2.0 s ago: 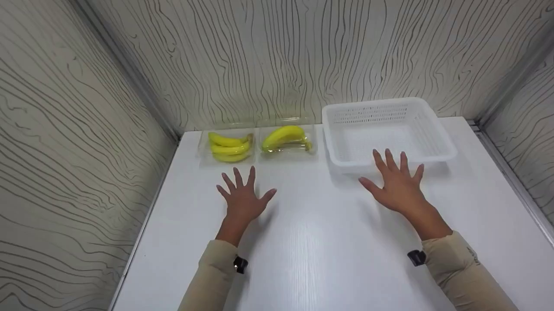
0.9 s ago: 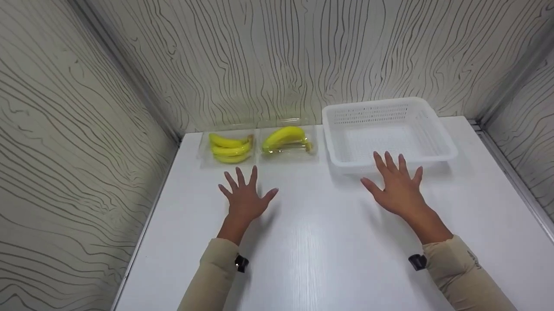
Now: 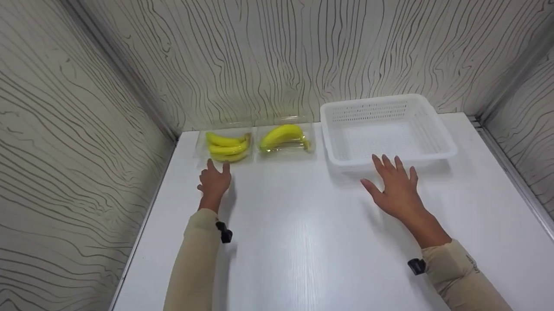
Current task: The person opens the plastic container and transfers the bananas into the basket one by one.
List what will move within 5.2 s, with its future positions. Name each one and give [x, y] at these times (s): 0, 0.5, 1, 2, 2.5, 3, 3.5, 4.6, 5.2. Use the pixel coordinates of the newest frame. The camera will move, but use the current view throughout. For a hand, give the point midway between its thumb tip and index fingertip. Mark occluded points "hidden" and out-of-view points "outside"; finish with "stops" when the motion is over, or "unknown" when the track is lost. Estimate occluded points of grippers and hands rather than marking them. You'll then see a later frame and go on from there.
clear plastic clamshell container: [226, 146] [225, 144] [224, 148] [224, 157] [226, 166] [228, 173] [231, 179] [243, 191] [267, 195]
bunch of yellow bananas: [228, 148] [229, 147] [226, 151] [226, 162] [228, 171] [230, 178] [233, 185] [245, 197] [269, 200]
left hand: [225, 168] [228, 156] [229, 161] [205, 164] [207, 174] [209, 182] [214, 190] [228, 204] [250, 204]
right hand: [374, 176] [372, 176] [370, 179] [376, 182] [359, 186] [281, 186] [258, 184] [272, 193] [296, 198]

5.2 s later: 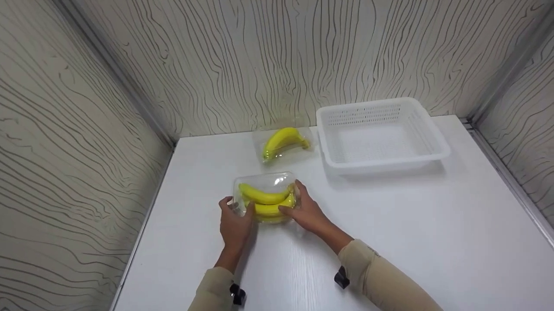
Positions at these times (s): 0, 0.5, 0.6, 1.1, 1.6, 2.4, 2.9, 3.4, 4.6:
clear plastic clamshell container: [266, 198] [286, 200] [291, 201] [308, 206] [318, 211] [331, 214] stops
bunch of yellow bananas: [267, 203] [287, 206] [291, 207] [307, 212] [318, 217] [330, 220] stops
left hand: [249, 207] [268, 207] [273, 208] [289, 212] [299, 216] [311, 221] stops
right hand: [295, 201] [315, 203] [320, 205] [338, 212] [350, 215] [362, 219] stops

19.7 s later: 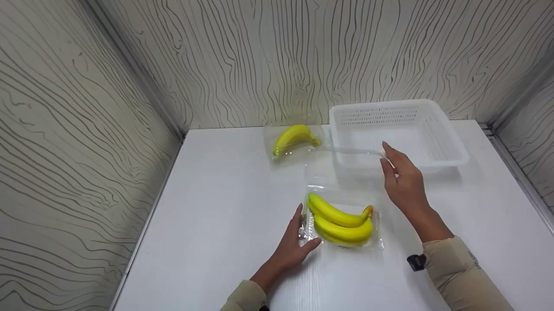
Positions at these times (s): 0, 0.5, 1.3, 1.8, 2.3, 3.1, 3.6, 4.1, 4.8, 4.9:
right hand: [387, 160] [381, 163] [386, 176] [358, 209] [347, 232] stops

